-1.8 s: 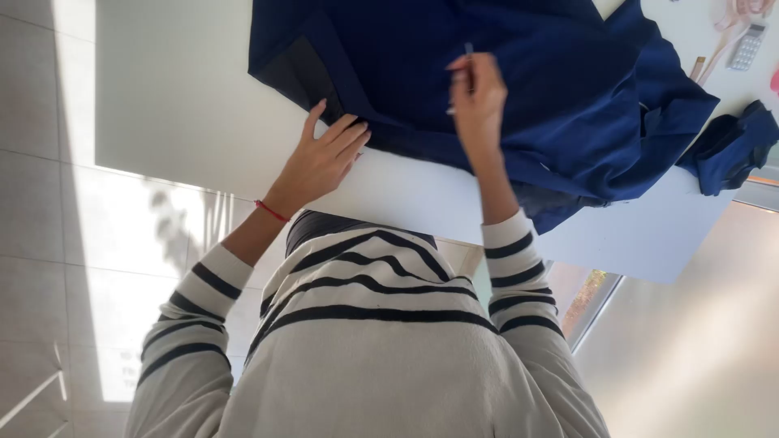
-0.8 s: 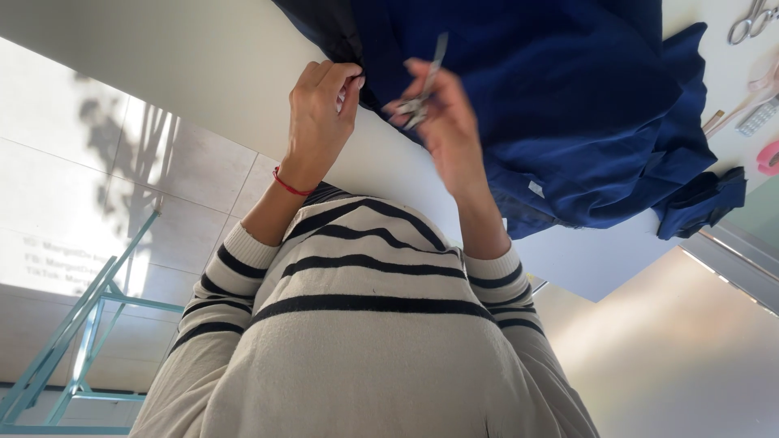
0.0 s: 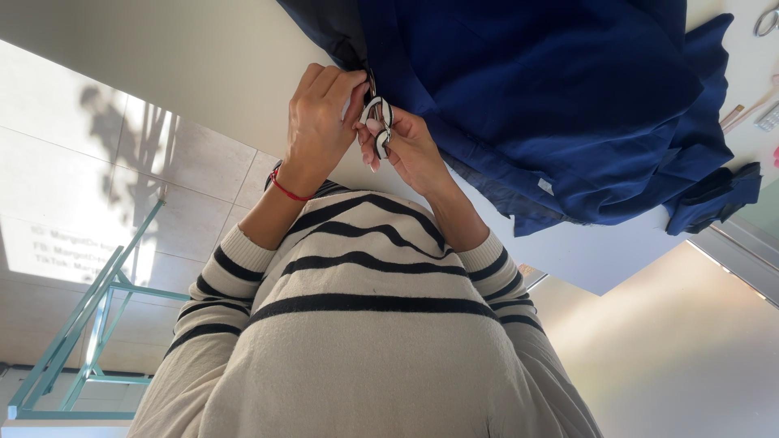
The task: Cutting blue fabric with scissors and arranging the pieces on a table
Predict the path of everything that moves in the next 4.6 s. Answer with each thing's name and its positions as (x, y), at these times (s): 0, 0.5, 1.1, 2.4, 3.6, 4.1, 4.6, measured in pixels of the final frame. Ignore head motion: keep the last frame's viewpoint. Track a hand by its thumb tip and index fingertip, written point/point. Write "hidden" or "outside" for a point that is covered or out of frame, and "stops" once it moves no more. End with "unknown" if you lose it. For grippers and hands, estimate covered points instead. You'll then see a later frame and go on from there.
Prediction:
small scissors with black-and-white handles: (376, 112) (377, 111) (377, 107) (378, 104) (379, 102) (393, 66) (470, 97)
large blue garment with dark lining: (526, 97) (528, 98) (527, 96) (529, 99) (528, 100) (524, 92) (564, 107)
left hand: (356, 81)/(364, 80) (356, 86)/(364, 81) (352, 94)/(363, 83) (358, 99)/(364, 92) (356, 105)/(363, 108) (347, 95)/(356, 86) (407, 91)/(423, 68)
right hand: (368, 123)/(365, 136) (369, 118)/(363, 131) (373, 115)/(359, 123) (373, 113)/(361, 123) (373, 107)/(360, 124) (359, 76)/(395, 64) (451, 80)/(484, 95)

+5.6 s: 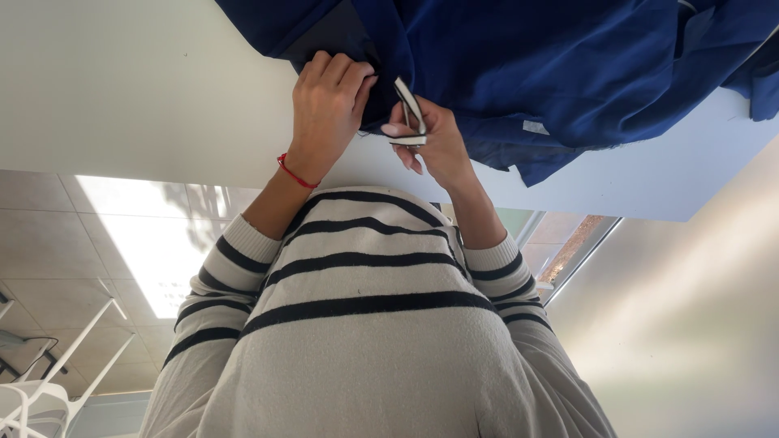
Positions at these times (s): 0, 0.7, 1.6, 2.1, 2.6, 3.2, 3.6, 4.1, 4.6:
small scissors with black-and-white handles: (408, 118) (394, 120) (387, 121) (387, 121) (386, 120) (388, 116) (386, 113) (383, 109) (382, 106)
left hand: (370, 71)/(367, 74) (365, 84)/(367, 82) (366, 90)/(371, 87) (364, 92)/(369, 89) (360, 94)/(366, 91) (362, 101)/(366, 98) (361, 104)/(364, 102) (356, 106)/(361, 105) (353, 106)/(355, 108)
right hand: (380, 125)/(400, 137) (372, 128)/(379, 136) (356, 130)/(375, 139) (359, 130)/(375, 136) (358, 130)/(374, 135) (360, 125)/(373, 130) (358, 121)/(373, 132) (356, 116)/(369, 129) (356, 110)/(367, 123)

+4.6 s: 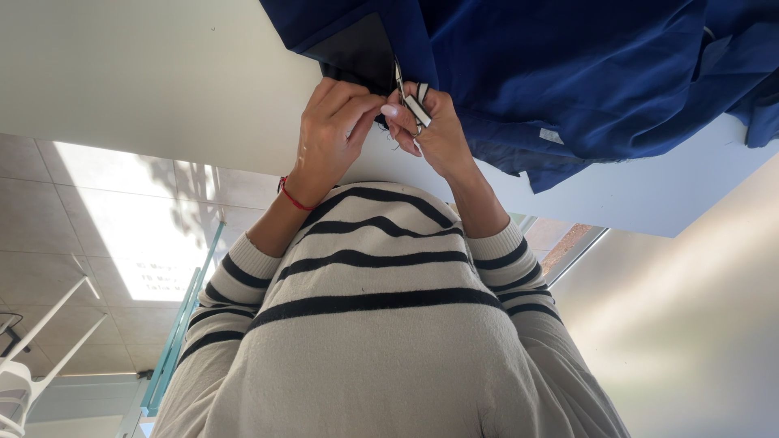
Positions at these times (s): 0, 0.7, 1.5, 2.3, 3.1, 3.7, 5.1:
small scissors with black-and-white handles: (409, 102) (447, 57) (447, 78) (396, 126) (400, 119) (406, 118) (411, 116)
left hand: (378, 99)/(380, 101) (323, 79)/(325, 60) (373, 68)/(372, 69) (364, 81)/(372, 81) (375, 86)/(378, 89) (378, 91)/(382, 94) (374, 98)/(382, 105)
right hand: (383, 104)/(391, 118) (418, 62)/(442, 55) (402, 76)/(427, 65) (369, 136)/(368, 155) (371, 125)/(371, 142) (379, 122)/(376, 139) (391, 120)/(382, 138)

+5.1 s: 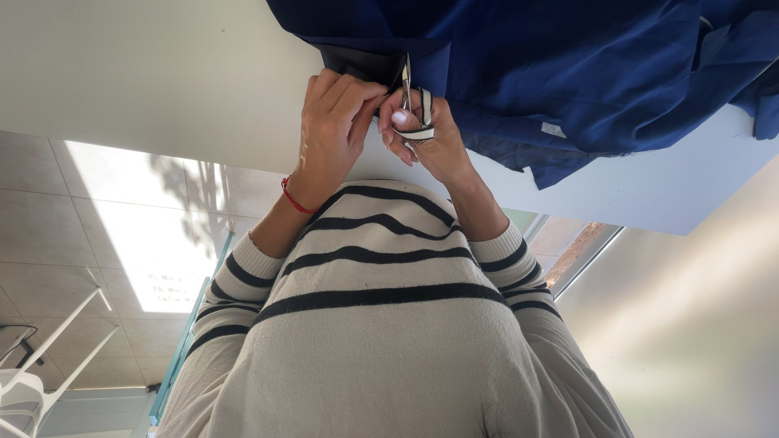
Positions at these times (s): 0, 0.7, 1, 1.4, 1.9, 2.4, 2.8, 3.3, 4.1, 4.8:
small scissors with black-and-white handles: (411, 106) (421, 101) (420, 115) (414, 124) (415, 132) (415, 132) (417, 134) (416, 134) (482, 84) (480, 98)
large blue garment with dark lining: (531, 72) (537, 68) (539, 63) (541, 64) (542, 66) (543, 67) (542, 70) (541, 70) (554, 58) (553, 68)
left hand: (375, 90)/(382, 96) (409, 42)/outside (406, 56)/(401, 57) (398, 63)/(397, 64) (396, 72)/(392, 77) (395, 70)/(392, 73) (397, 76)/(394, 81) (395, 82)/(395, 86) (419, 99)/(377, 70) (410, 77)/(383, 87)
right hand: (392, 110)/(384, 129) (392, 113)/(389, 122) (391, 138)/(385, 140) (381, 144)/(381, 151) (386, 156)/(384, 160) (382, 150)/(392, 161) (396, 157)/(387, 164) (400, 157)/(388, 165) (434, 65)/(452, 61) (431, 75)/(444, 60)

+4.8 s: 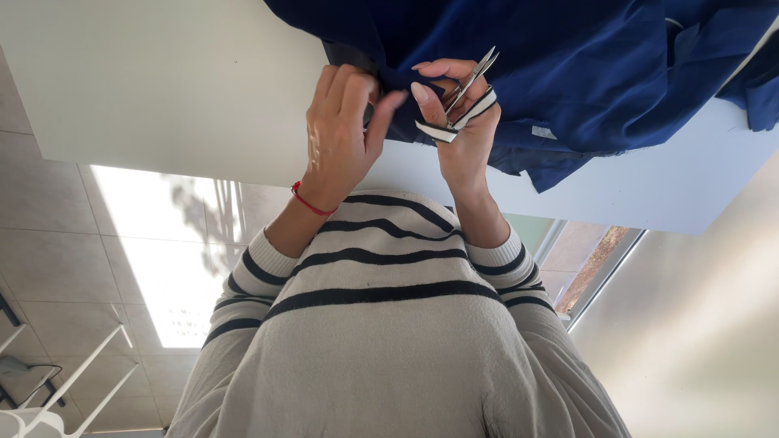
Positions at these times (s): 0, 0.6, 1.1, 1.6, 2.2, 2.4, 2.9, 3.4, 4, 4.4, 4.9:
small scissors with black-and-white handles: (460, 103) (471, 85) (433, 75) (412, 175) (409, 170) (411, 171) (411, 168) (415, 173) (508, 130) (501, 78) (465, 99)
left hand: (396, 89)/(373, 99) (400, 110)/(392, 128) (374, 115)/(379, 129) (379, 114)/(381, 125) (384, 111)/(382, 125) (386, 112)/(385, 125) (387, 113)/(385, 124) (384, 118)/(388, 131) (373, 116)/(378, 130) (333, 87)/(344, 102) (386, 95)/(364, 109)
right hand: (415, 86)/(426, 73) (428, 68)/(443, 54) (389, 66)/(404, 36) (382, 207)/(376, 200) (371, 185)/(376, 188) (376, 190)/(376, 193) (373, 179)/(382, 184) (378, 191)/(384, 192) (459, 126)/(467, 53) (450, 54)/(486, 69) (418, 81)/(438, 89)

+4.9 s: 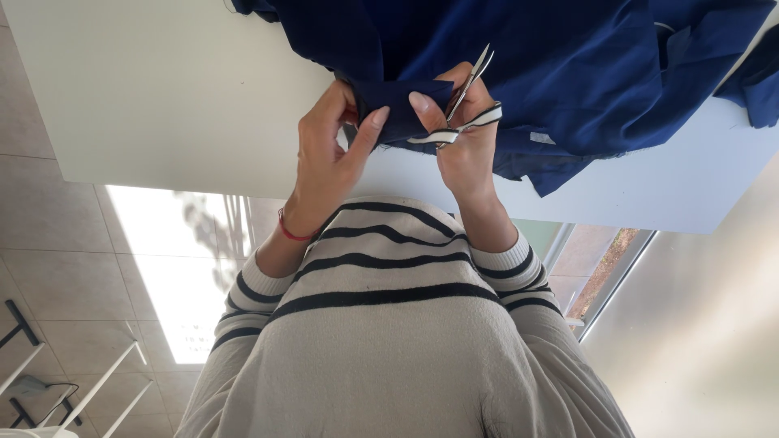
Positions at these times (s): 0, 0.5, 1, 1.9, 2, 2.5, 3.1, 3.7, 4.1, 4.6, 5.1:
small scissors with black-and-white handles: (459, 109) (476, 101) (415, 150) (417, 157) (437, 160) (478, 58) (445, 56) (394, 151) (395, 149) (406, 155) (426, 70)
large blue garment with dark lining: (517, 73) (513, 73) (514, 75) (511, 81) (511, 79) (508, 79) (509, 78) (504, 79) stops
left hand: (382, 109)/(362, 122) (374, 123)/(368, 134) (385, 125)/(385, 127) (387, 132)/(391, 131) (378, 130)/(381, 134) (344, 131)/(341, 142) (362, 127)/(352, 142) (362, 125)/(359, 135) (364, 128)/(362, 138) (363, 127)/(360, 137) (341, 135)/(339, 145)
right hand: (413, 94)/(433, 100) (429, 83)/(449, 90) (392, 180)/(413, 168) (390, 174)/(413, 171) (396, 182)/(412, 159) (419, 46)/(440, 21) (391, 47)/(413, 16) (372, 180)/(382, 166) (379, 167)/(390, 157) (379, 181)/(386, 167) (376, 86)/(400, 91)

